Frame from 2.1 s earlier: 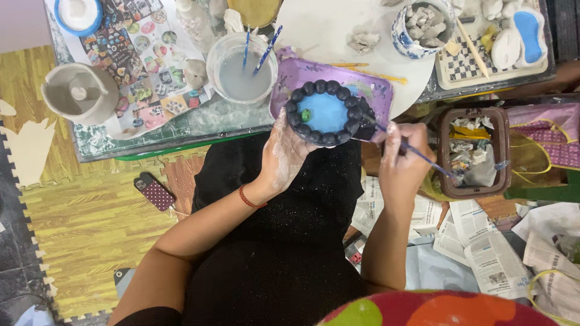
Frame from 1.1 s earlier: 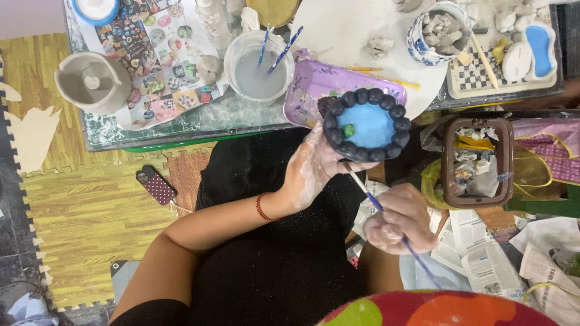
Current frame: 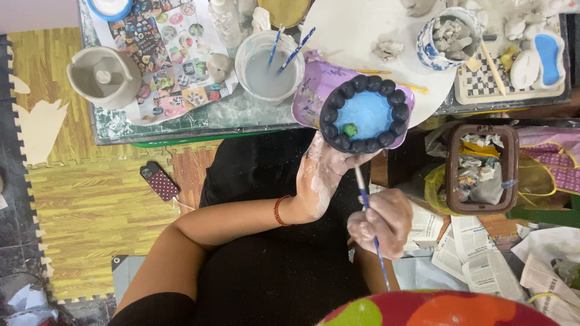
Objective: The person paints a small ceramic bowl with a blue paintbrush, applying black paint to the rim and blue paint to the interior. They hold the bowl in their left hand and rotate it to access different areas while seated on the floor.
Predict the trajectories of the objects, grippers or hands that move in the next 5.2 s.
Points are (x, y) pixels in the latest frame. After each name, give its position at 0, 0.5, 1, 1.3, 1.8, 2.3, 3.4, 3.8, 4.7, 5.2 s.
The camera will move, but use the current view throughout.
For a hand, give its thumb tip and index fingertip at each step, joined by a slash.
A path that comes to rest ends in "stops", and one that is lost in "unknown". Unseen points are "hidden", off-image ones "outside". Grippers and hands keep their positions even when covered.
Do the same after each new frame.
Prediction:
small black bowl with blue interior: (364, 114) (364, 115) (355, 115) (353, 112) (349, 107) (344, 102) (354, 105) (337, 94) (349, 100) (355, 102)
blue-handled paintbrush: (372, 226) (387, 225) (395, 208) (347, 223) (375, 212) (384, 198) (408, 199) (426, 196) (437, 160) (433, 159)
left hand: (314, 145)/(345, 116) (314, 143)/(344, 116) (305, 145)/(333, 115) (308, 152)/(339, 125) (301, 138)/(336, 113) (294, 141)/(327, 106) (298, 137)/(337, 111) (285, 138)/(321, 100) (312, 126)/(335, 101) (318, 125)/(339, 101)
right hand: (363, 213)/(368, 211) (376, 221)/(389, 217) (380, 209)/(387, 203) (332, 210)/(343, 203) (370, 202)/(373, 192) (378, 195)/(381, 188) (389, 203)/(406, 181) (438, 186)/(436, 178) (423, 139)/(421, 145) (420, 139)/(416, 144)

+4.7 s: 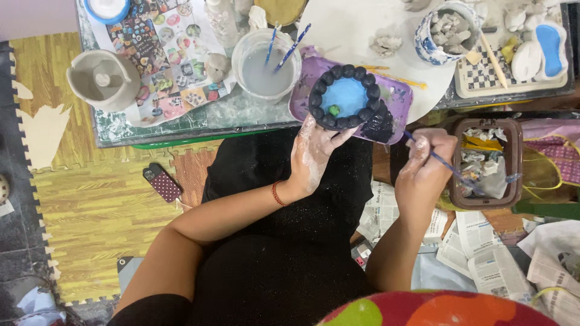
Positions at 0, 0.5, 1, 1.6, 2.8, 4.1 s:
small black bowl with blue interior: (344, 97) (350, 99) (351, 99) (353, 100) (364, 122) (363, 123)
blue-handled paintbrush: (435, 156) (431, 156) (433, 152) (444, 151) (430, 215) (379, 224)
left hand: (308, 124)/(331, 98) (313, 124)/(335, 98) (315, 121)/(338, 101) (315, 121)/(339, 99) (320, 143)/(335, 108) (306, 150)/(335, 114)
right hand: (421, 134)/(419, 141) (418, 135)/(414, 140) (418, 133)/(411, 138) (431, 134)/(419, 144) (426, 203)/(431, 199) (380, 217)/(385, 214)

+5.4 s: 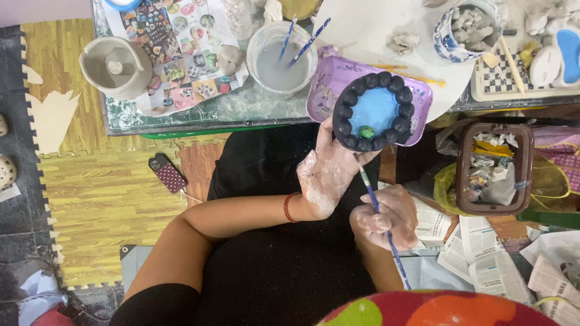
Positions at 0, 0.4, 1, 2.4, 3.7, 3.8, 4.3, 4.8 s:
small black bowl with blue interior: (373, 111) (370, 108) (376, 107) (369, 102) (367, 102) (363, 99) (367, 104) (374, 102)
blue-handled paintbrush: (382, 221) (375, 219) (363, 216) (369, 219) (379, 218) (379, 216) (402, 192) (408, 209)
left hand: (309, 153)/(345, 111) (305, 151)/(343, 106) (304, 153)/(346, 106) (298, 152)/(337, 101) (285, 136)/(337, 95) (283, 133)/(335, 93) (285, 127)/(340, 94) (286, 112)/(347, 89)
right hand: (371, 221)/(388, 230) (361, 205)/(372, 207) (350, 208)/(360, 193) (360, 206)/(369, 197) (367, 204)/(375, 192) (379, 201)/(385, 187) (400, 193)/(404, 188) (395, 199)/(403, 192)

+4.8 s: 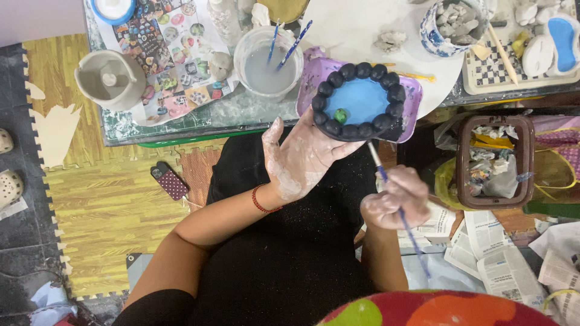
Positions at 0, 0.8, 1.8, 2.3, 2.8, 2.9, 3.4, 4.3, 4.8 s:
small black bowl with blue interior: (358, 101) (355, 93) (373, 114) (377, 116) (372, 108) (371, 107) (371, 111) (380, 135) (384, 143)
blue-handled paintbrush: (399, 206) (431, 153) (456, 208) (447, 201) (395, 215) (416, 216) (392, 217) (455, 224) (482, 242)
left hand: (271, 116)/(332, 90) (297, 110)/(335, 86) (297, 108)/(353, 104) (298, 108)/(355, 104) (291, 108)/(351, 97) (289, 108)/(349, 97) (296, 121)/(344, 97) (329, 139)/(354, 119) (330, 138)/(369, 131)
right hand: (386, 198)/(394, 189) (419, 130)/(417, 140) (447, 192)/(447, 189) (449, 193)/(448, 183) (389, 204)/(415, 208) (399, 202)/(421, 206) (384, 203)/(395, 213) (426, 204)/(432, 189) (446, 215)/(456, 207)

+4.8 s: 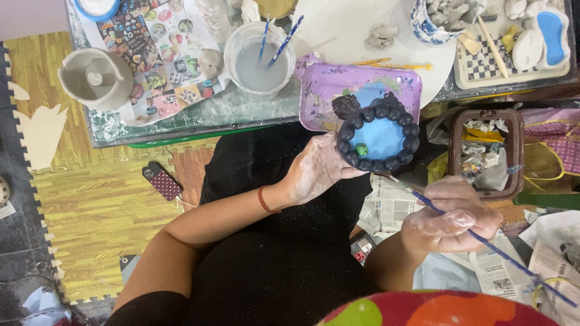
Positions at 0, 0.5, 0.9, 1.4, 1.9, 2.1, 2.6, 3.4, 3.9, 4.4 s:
small black bowl with blue interior: (377, 139) (373, 138) (370, 134) (347, 104) (346, 102) (346, 102) (345, 100) (308, 113) (334, 95) (332, 95)
blue-handled paintbrush: (476, 236) (454, 241) (435, 233) (461, 159) (434, 144) (437, 145) (483, 162) (295, 75) (442, 151) (437, 147)
left hand: (323, 135)/(362, 126) (330, 136)/(357, 124) (327, 133)/(355, 122) (306, 112)/(334, 96) (309, 112)/(328, 93) (311, 112)/(328, 90) (307, 107)/(328, 88) (294, 107)/(313, 85) stops
right hand: (440, 210)/(450, 202) (423, 219)/(431, 202) (422, 224)/(417, 205) (445, 135)/(438, 137) (425, 120)/(419, 128) (424, 119)/(416, 128) (448, 136)/(443, 133) (266, 77)/(278, 70) (422, 130)/(425, 138) (415, 128)/(416, 134)

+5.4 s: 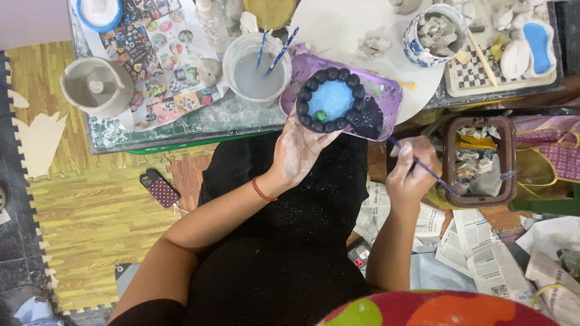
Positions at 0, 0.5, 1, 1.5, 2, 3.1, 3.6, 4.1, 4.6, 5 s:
blue-handled paintbrush: (420, 163) (423, 158) (418, 154) (418, 154) (415, 145) (418, 154) (411, 146) (427, 152) (416, 152) (420, 154)
right hand: (405, 143)/(403, 146) (410, 140)/(407, 147) (408, 137)/(404, 143) (404, 136)/(401, 140) (404, 130)/(400, 134) (404, 132)/(400, 141) (405, 130)/(401, 139) (415, 134)/(409, 142) (403, 133)/(399, 140) (406, 132)/(402, 139)

